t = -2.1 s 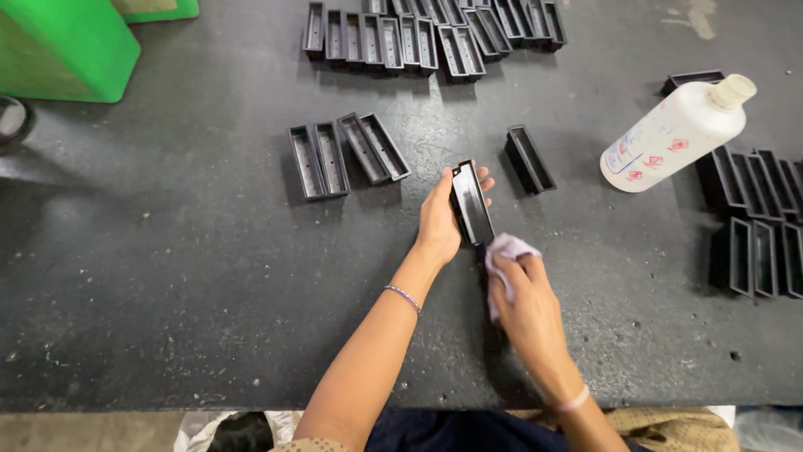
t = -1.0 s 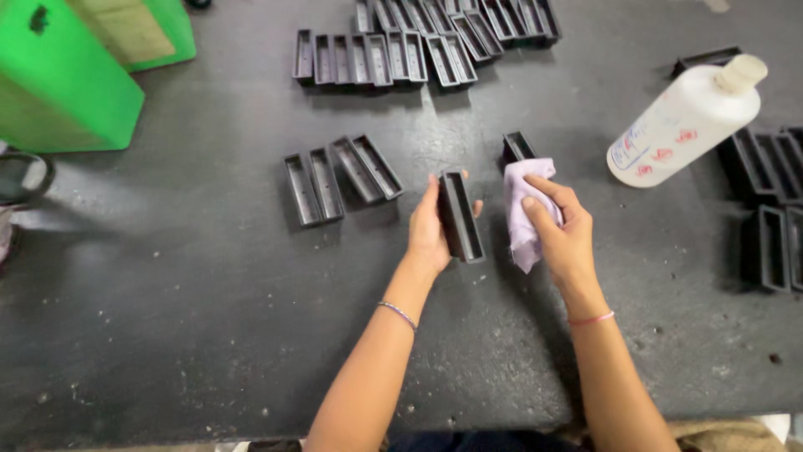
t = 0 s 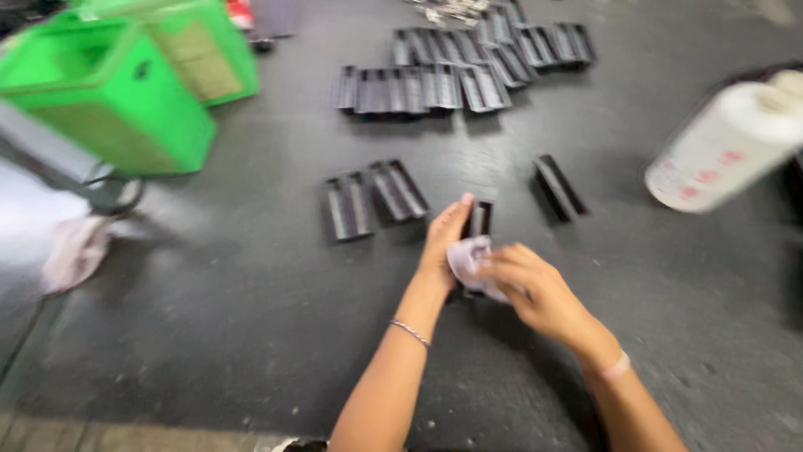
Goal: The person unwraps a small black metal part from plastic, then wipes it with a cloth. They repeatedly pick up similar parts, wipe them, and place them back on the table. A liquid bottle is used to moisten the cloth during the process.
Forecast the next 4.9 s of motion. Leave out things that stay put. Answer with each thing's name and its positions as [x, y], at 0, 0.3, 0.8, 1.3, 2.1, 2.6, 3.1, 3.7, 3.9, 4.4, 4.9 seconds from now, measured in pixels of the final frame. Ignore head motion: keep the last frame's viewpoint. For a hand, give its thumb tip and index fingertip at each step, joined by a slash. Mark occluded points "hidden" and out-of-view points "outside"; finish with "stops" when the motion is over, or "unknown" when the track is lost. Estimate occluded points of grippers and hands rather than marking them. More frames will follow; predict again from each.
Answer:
lilac wiping cloth: [473, 264] [499, 291] [540, 233] [486, 265] [559, 232] [553, 233] [548, 237] [548, 237] [548, 239] [546, 238] [539, 240]
black rectangular metal part: [479, 226] [466, 224] [476, 237] [459, 250] [460, 242] [465, 246] stops
left hand: [466, 201]/[477, 211] [441, 186]/[463, 197] [471, 196]/[502, 194] [461, 202]/[500, 189] [430, 188]/[484, 189] [441, 190]/[487, 193] [442, 192]/[498, 201] [442, 190]/[497, 201] [441, 191]/[494, 200] [441, 191]/[490, 200] [455, 201]/[474, 210]
right hand: [505, 287]/[481, 272] [532, 301]/[504, 293] [548, 228]/[544, 202] [497, 287]/[475, 261] [575, 222]/[568, 198] [568, 223]/[562, 202] [562, 226]/[555, 204] [560, 226]/[553, 205] [559, 226]/[553, 205] [557, 227]/[551, 205] [550, 225]/[544, 205]

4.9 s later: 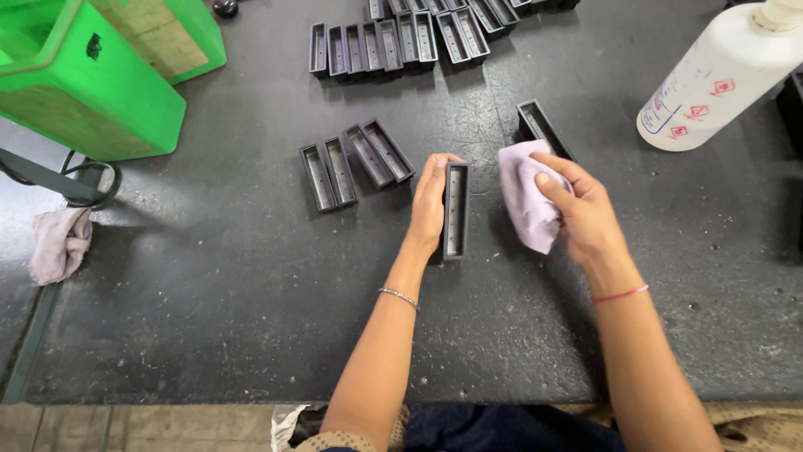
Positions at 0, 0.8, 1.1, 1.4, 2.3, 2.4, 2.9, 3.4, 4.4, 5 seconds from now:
lilac wiping cloth: [528, 195] [503, 218] [503, 210] [500, 224] [502, 254] [507, 235] [509, 198] [480, 223] [514, 200] [527, 189]
black rectangular metal part: [454, 211] [475, 223] [472, 222] [472, 221] [432, 201] [429, 202] [426, 203] [422, 199] [288, 85] [301, 54]
left hand: [440, 161]/[461, 169] [461, 171]/[474, 183] [459, 169]/[472, 181] [461, 168]/[474, 179] [395, 158]/[420, 168] [392, 157]/[417, 168] [383, 159]/[417, 173] [362, 173]/[397, 168] [299, 92]/[268, 93] [358, 103]/[345, 87]
right hand: [538, 178]/[533, 158] [498, 199]/[493, 183] [497, 194]/[493, 180] [494, 202]/[496, 187] [492, 251]/[494, 231] [500, 230]/[501, 213] [514, 179]/[508, 166] [489, 200]/[476, 188] [520, 180]/[515, 164] [542, 166]/[535, 148]

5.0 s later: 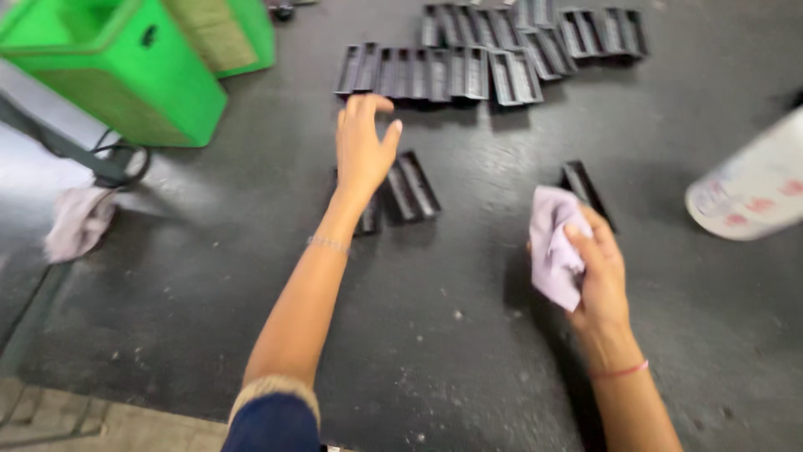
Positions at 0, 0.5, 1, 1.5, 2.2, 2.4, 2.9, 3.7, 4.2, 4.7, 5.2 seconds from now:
lilac wiping cloth: [555, 246] [644, 222] [589, 223] [575, 201] [482, 240] [570, 206] [618, 214] [540, 235] [564, 235] [560, 251] [502, 282]
black rectangular metal part: [586, 192] [566, 192] [498, 222] [517, 241] [506, 200] [523, 257] [526, 243] [473, 207] [513, 237] [536, 255] [482, 221]
left hand: [395, 127]/[385, 109] [565, 191]/[541, 193] [473, 188]/[489, 189] [521, 208]/[539, 199] [486, 185]/[504, 173] [526, 213]/[541, 202] [515, 206]/[534, 197] [452, 177]/[468, 163] [495, 190]/[515, 186] [543, 229]/[541, 206] [472, 183]/[471, 165]
right hand: [574, 227]/[569, 206] [676, 210]/[684, 191] [603, 212]/[615, 192] [555, 233]/[570, 199] [486, 267]/[482, 246] [555, 241]/[560, 214] [604, 224]/[627, 196] [548, 261]/[541, 235] [577, 223]/[580, 200] [565, 225]/[571, 206] [490, 259]/[497, 237]

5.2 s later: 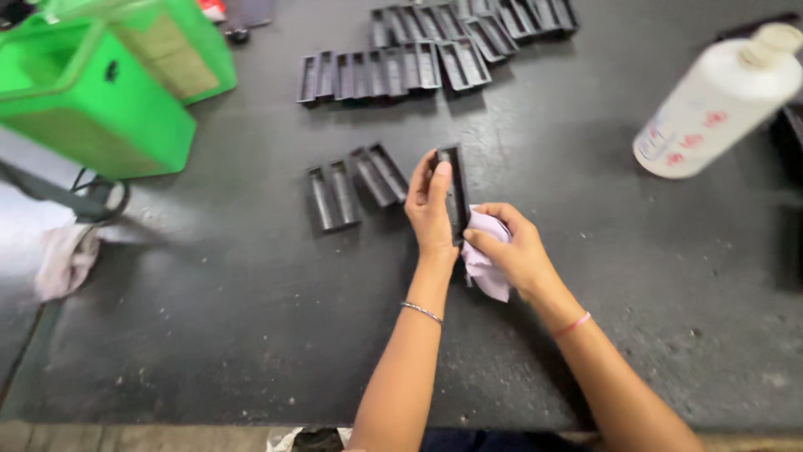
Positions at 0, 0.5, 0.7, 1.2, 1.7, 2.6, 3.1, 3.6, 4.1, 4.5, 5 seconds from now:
lilac wiping cloth: [486, 255] [508, 232] [529, 206] [534, 195] [493, 252] [544, 195] [503, 229] [561, 196] [542, 177] [452, 242] [557, 191]
black rectangular metal part: [453, 195] [437, 180] [459, 189] [493, 212] [431, 181] [470, 182] [463, 175] [514, 192] [497, 211] [439, 181] [443, 181]
left hand: [441, 165]/[439, 150] [413, 155]/[437, 159] [437, 159]/[465, 166] [489, 178]/[505, 178] [405, 159]/[427, 156] [448, 167]/[444, 144] [442, 172]/[432, 153] [519, 218]/[513, 176] [488, 191]/[504, 177] [421, 167]/[435, 149] [421, 163]/[438, 142]
right hand: [470, 234]/[474, 213] [500, 218]/[505, 198] [519, 199]/[534, 175] [520, 201]/[529, 173] [508, 270]/[482, 248] [540, 210]/[539, 182] [515, 201]/[510, 185] [562, 180]/[569, 158] [529, 194]/[538, 167] [463, 270]/[443, 248] [557, 185]/[567, 155]

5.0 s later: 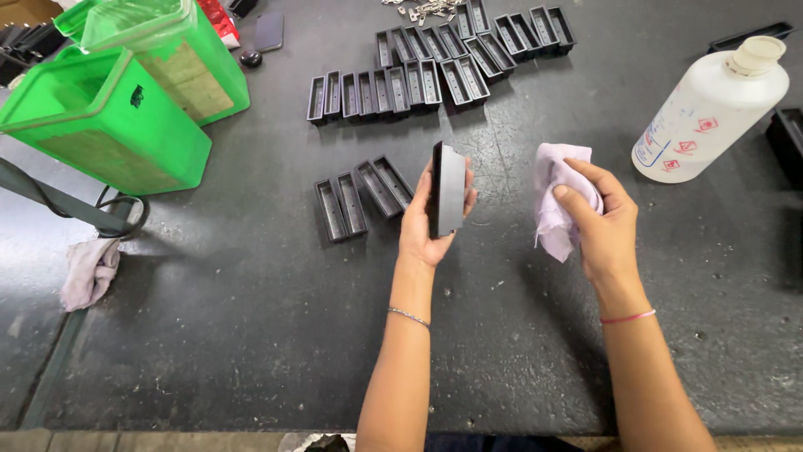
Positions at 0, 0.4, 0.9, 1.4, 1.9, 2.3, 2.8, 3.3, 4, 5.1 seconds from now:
lilac wiping cloth: [558, 198] [565, 199] [568, 199] [569, 200] [568, 200] [568, 200] [572, 199] [552, 219] [542, 242] [555, 224]
black rectangular metal part: [447, 191] [468, 196] [487, 203] [491, 205] [493, 208] [493, 207] [495, 208] [496, 201] [497, 187] [496, 183]
left hand: [425, 174]/[441, 153] [451, 179]/[459, 161] [470, 187]/[471, 165] [477, 194]/[473, 167] [481, 191]/[484, 166] [478, 191]/[484, 166] [481, 192]/[481, 167] [480, 189]/[479, 164] [486, 187]/[474, 156] [467, 171]/[488, 160]
right hand: [557, 193]/[566, 163] [565, 191]/[574, 164] [569, 189]/[579, 165] [568, 190]/[578, 165] [568, 190]/[578, 165] [568, 189]/[577, 166] [575, 192]/[579, 185] [553, 218]/[543, 208] [534, 225]/[531, 227] [554, 219]/[547, 211]

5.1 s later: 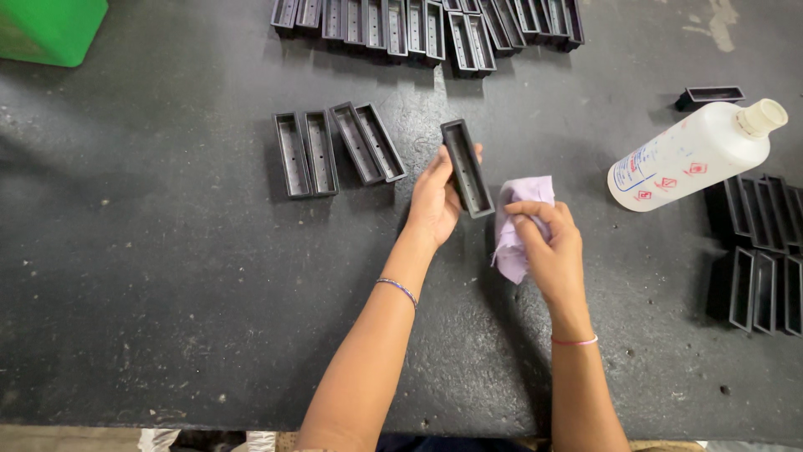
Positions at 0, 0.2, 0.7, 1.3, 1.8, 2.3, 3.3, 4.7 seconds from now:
lilac wiping cloth: [521, 226] [525, 224] [512, 220] [508, 227] [510, 220] [540, 215] [541, 211] [601, 62]
black rectangular metal part: [467, 168] [465, 180] [458, 184] [472, 183] [468, 186] [445, 179] [429, 174] [556, 71]
left hand: [441, 148]/[463, 142] [424, 146]/[460, 145] [412, 149]/[450, 158] [439, 150]/[468, 153] [436, 151]/[459, 153] [407, 152]/[435, 150] [409, 156]/[414, 149] [497, 162]/[495, 153]
right hand: [521, 221]/[516, 211] [524, 217]/[545, 196] [503, 224]/[536, 182] [497, 226]/[523, 186] [499, 222]/[523, 187] [538, 210]/[574, 179] [538, 206]/[561, 177] [572, 93]/[571, 79]

